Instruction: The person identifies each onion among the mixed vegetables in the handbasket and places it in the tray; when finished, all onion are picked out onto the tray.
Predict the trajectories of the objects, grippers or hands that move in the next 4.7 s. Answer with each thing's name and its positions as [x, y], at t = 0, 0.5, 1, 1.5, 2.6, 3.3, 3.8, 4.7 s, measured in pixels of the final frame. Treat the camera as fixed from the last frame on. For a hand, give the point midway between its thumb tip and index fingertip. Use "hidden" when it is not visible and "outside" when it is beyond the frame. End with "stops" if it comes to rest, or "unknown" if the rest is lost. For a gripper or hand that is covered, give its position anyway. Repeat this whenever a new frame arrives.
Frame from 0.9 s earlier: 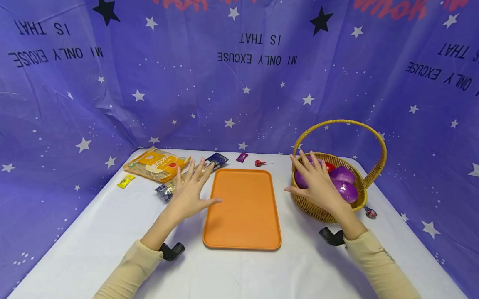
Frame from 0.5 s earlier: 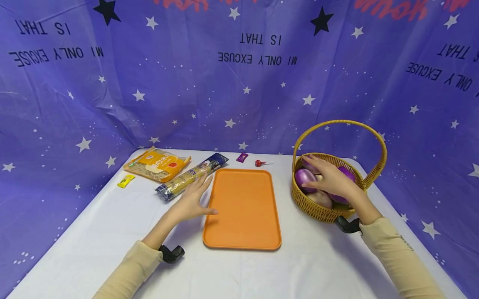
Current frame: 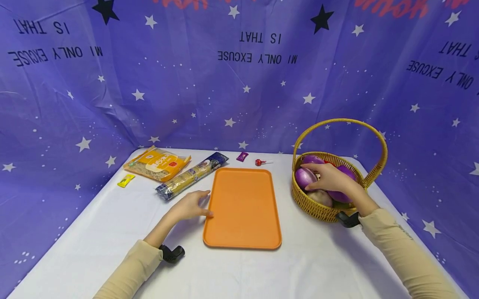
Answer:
pale purple onion: [305, 178] [306, 177] [308, 171] [284, 176] [231, 176] [224, 176] stops
right hand: [303, 178] [303, 178] [307, 173] [283, 178] [228, 175] [222, 175] [223, 176] [231, 176]

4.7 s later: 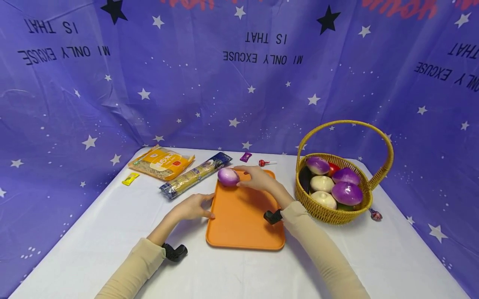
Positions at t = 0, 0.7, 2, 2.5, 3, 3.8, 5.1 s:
purple onion: [317, 165] [317, 165] [316, 164] [316, 164] [316, 159] [316, 174] [260, 182]
right hand: [234, 177] [278, 176] [313, 163] [315, 163] [314, 159] [317, 178] [258, 183]

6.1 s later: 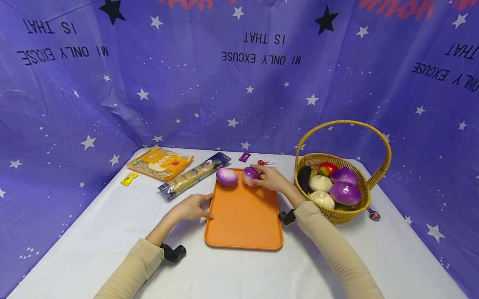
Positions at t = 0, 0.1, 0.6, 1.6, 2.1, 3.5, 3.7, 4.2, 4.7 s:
purple onion: [345, 194] [345, 194] [345, 194] [345, 194] [343, 194] [335, 189] [322, 194] [278, 203] [246, 197]
right hand: [249, 175] [249, 175] [249, 176] [291, 186] [328, 192] [328, 191] [314, 196] [271, 205] [238, 199]

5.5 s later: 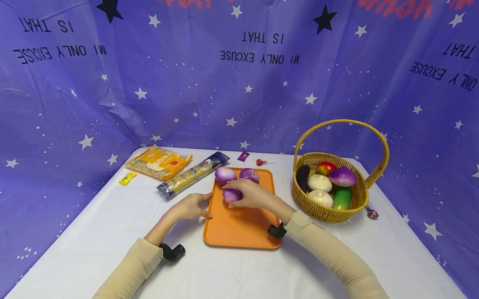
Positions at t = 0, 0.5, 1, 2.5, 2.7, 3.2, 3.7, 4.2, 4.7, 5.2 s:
dark purple onion: [343, 176] [343, 176] [343, 176] [343, 176] [343, 176] [341, 176] [341, 174] [338, 169] [311, 183] [274, 194]
right hand: [225, 197] [227, 199] [229, 196] [326, 166] [334, 164] [336, 174] [335, 174] [334, 170] [311, 185] [273, 194]

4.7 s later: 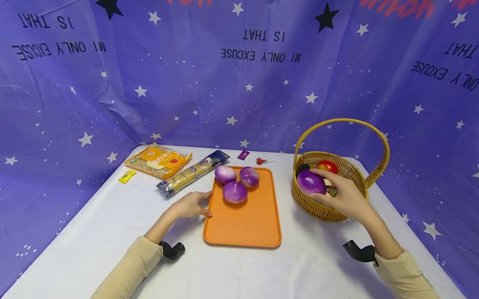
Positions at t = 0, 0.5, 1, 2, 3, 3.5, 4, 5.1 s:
dark purple onion: [311, 183] [275, 193] [262, 193] stops
right hand: [312, 185] [273, 193] [260, 193] [258, 194] [305, 188] [315, 195] [315, 198] [315, 192]

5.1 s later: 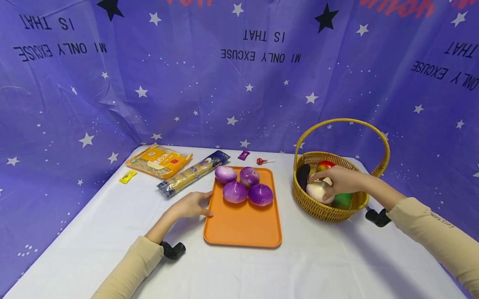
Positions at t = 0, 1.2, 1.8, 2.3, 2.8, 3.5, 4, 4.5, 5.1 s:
white onion: [320, 191] [261, 204] [239, 211] [237, 215] stops
right hand: [316, 192] [261, 202] [237, 211] [233, 215] unknown

